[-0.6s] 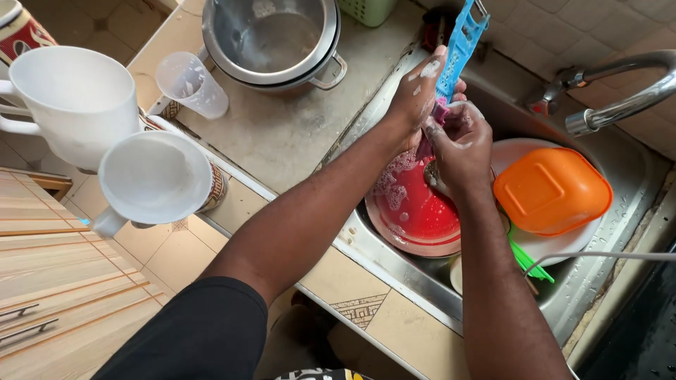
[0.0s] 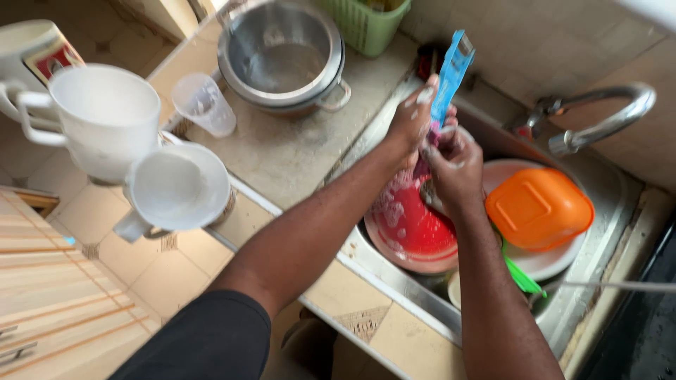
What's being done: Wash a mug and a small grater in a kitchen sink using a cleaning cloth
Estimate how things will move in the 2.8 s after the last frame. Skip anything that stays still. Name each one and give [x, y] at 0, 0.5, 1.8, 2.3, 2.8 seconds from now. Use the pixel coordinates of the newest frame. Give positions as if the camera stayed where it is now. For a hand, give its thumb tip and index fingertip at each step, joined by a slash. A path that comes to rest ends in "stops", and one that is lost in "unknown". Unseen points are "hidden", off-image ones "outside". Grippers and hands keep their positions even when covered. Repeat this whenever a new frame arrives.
small blue plastic grater: [451, 76] [453, 79] [424, 106] [314, 174] [254, 166]
pink cleaning cloth: [433, 135] [443, 137] [467, 148] [386, 177] [301, 175]
left hand: [432, 77]/[447, 90] [443, 88]/[450, 102] [422, 117]/[423, 112] [333, 239]/[351, 233] [284, 248]/[303, 253]
right hand: [422, 141]/[433, 145] [426, 144]/[432, 142] [432, 149]/[438, 151] [357, 191]/[363, 179] [297, 180]/[289, 177]

